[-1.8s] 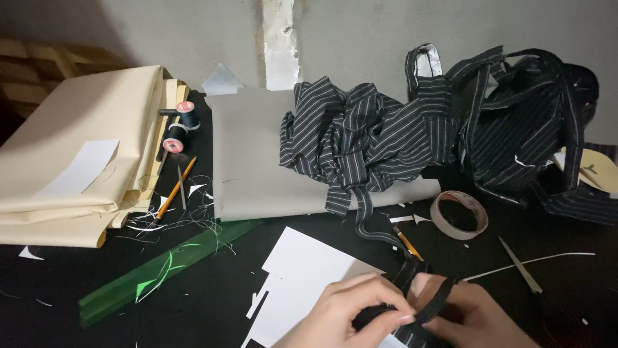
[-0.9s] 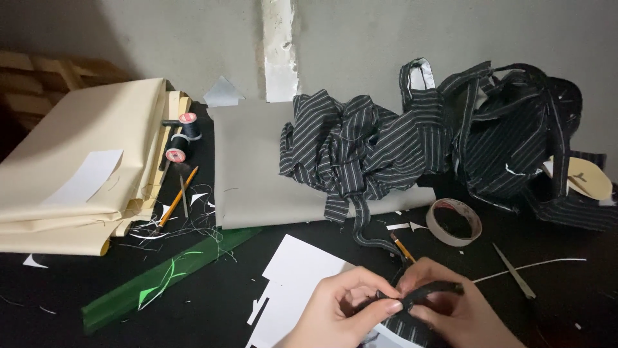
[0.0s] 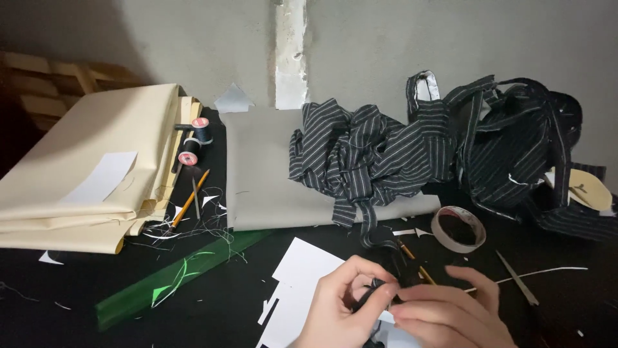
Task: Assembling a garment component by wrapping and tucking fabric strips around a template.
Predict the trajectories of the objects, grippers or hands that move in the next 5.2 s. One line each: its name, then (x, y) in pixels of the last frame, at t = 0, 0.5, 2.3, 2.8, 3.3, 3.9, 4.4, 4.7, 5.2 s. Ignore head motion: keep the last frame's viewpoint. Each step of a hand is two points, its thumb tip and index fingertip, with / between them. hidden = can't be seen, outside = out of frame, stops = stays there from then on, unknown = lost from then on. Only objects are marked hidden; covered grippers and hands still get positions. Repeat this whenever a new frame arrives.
black pinstriped garment piece with white template: (384, 317) (389, 308) (372, 275) (365, 273) (364, 273) (413, 315) (406, 331) (404, 312) (385, 274)
left hand: (393, 286)/(390, 283) (389, 282)/(387, 275) (386, 300)/(399, 289) unknown
right hand: (419, 330)/(390, 318) (409, 307)/(389, 303) (607, 207)/outside unknown

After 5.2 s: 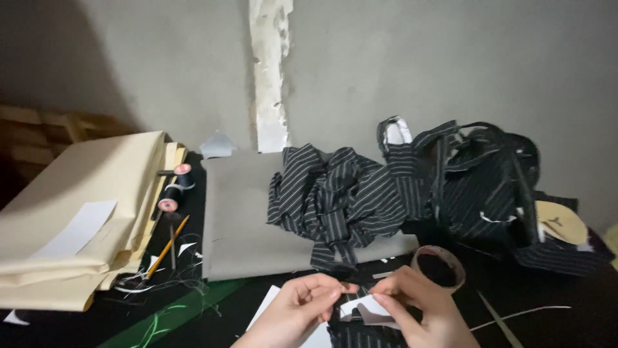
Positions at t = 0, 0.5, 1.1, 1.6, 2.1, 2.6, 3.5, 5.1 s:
black pinstriped garment piece with white template: (365, 314) (364, 325) (366, 320) (388, 328) (389, 346) (381, 342) outside (383, 343)
sewing needle with black thread: hidden hidden hidden (416, 327) (446, 244) hidden hidden hidden
left hand: (339, 289)/(345, 294) (344, 303)/(348, 307) (349, 318)/(358, 311) (352, 335)/(368, 324) outside (346, 329)/(342, 338) (357, 326)/(308, 324) (341, 321)/(334, 306)
right hand: (379, 292)/(375, 304) (372, 295)/(387, 311) (367, 305)/(358, 310) (418, 312)/(415, 308) (452, 251)/(443, 257) (471, 252)/(456, 252) (465, 267)/(453, 272) unknown

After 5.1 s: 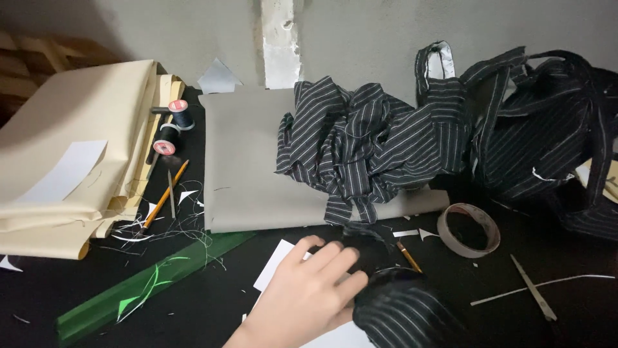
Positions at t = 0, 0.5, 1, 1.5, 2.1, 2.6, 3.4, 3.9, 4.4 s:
black pinstriped garment piece with white template: (401, 311) (406, 305) (374, 334) outside outside (370, 271) (374, 261) (380, 259) (382, 275)
long yellow pencil: (411, 261) (473, 298) (494, 323) stops
left hand: (362, 297)/(354, 281) (368, 320)/(374, 318) outside (374, 314)/(382, 306) (388, 295)/(332, 280) (351, 252)/(375, 257) (376, 321)/(389, 301) (368, 341)/(382, 322) outside/(386, 340)

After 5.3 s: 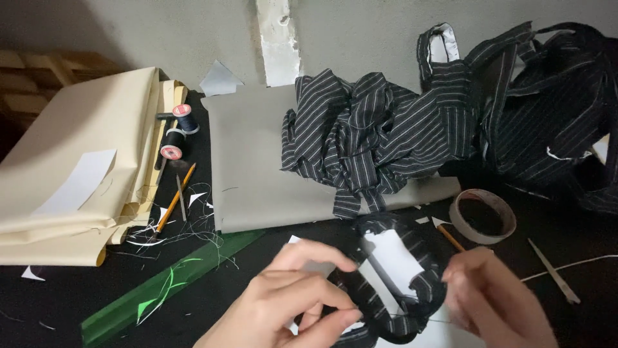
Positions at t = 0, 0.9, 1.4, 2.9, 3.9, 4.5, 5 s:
black pinstriped garment piece with white template: (391, 280) (386, 284) (386, 284) (398, 276) (413, 273) (408, 274) (408, 278)
sewing needle with black thread: hidden (411, 317) (443, 308) (411, 308) (431, 307) (431, 302) (437, 309)
left hand: (354, 314)/(349, 318) (363, 304)/(357, 313) (354, 305)/(358, 292) (345, 311)/(367, 275) (347, 302)/(355, 304) (358, 313)/(352, 325) (370, 331)/(388, 310)
right hand: (456, 280)/(440, 286) (466, 266)/(455, 278) (480, 263)/(468, 283) (428, 336)/(415, 317) (448, 328)/(446, 326) (459, 328)/(452, 312) (469, 336)/(454, 306)

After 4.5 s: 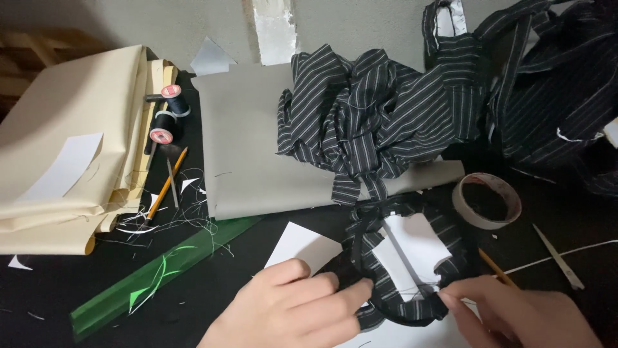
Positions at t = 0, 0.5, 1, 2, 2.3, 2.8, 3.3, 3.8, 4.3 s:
black pinstriped garment piece with white template: (406, 261) (406, 265) (396, 263) (394, 263) (387, 264) (370, 253) (361, 278) stops
scissors with black handles: (573, 278) (573, 278) (573, 278) (573, 278) (573, 278) (573, 278) (573, 278) (600, 324) outside
sewing needle with black thread: (429, 288) (434, 295) (536, 227) hidden hidden hidden (384, 271) (377, 261) (379, 272)
left hand: (352, 303)/(345, 315) (365, 322)/(384, 299) (368, 314)/(368, 315) (375, 329)/(375, 313) (400, 346)/(403, 300) (369, 290)/(371, 293) (363, 275)/(359, 284) (359, 270)/(357, 269) (356, 270)/(357, 274)
right hand: (456, 315)/(450, 299) (467, 322)/(451, 293) (531, 245)/(533, 234) (572, 231)/(563, 226) (590, 250)/(584, 245) outside/(456, 296) (589, 329)/(611, 336) outside/(589, 313) outside

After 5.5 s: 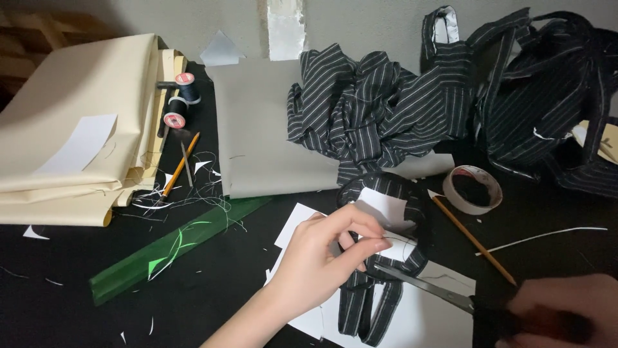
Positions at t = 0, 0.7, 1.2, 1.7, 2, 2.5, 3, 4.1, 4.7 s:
scissors with black handles: (465, 304) (536, 278) (594, 258) stops
sewing needle with black thread: (396, 240) (396, 241) (407, 247) (395, 244) (396, 240) (413, 271) (404, 259) hidden hidden
left hand: (384, 245)/(378, 243) (386, 247)/(380, 243) (398, 254)/(388, 258) (393, 245)/(384, 242) (390, 243)/(392, 237) (421, 298)/(409, 285) (410, 270)/(415, 275) (388, 260)/(400, 283) (394, 267)/(401, 287)

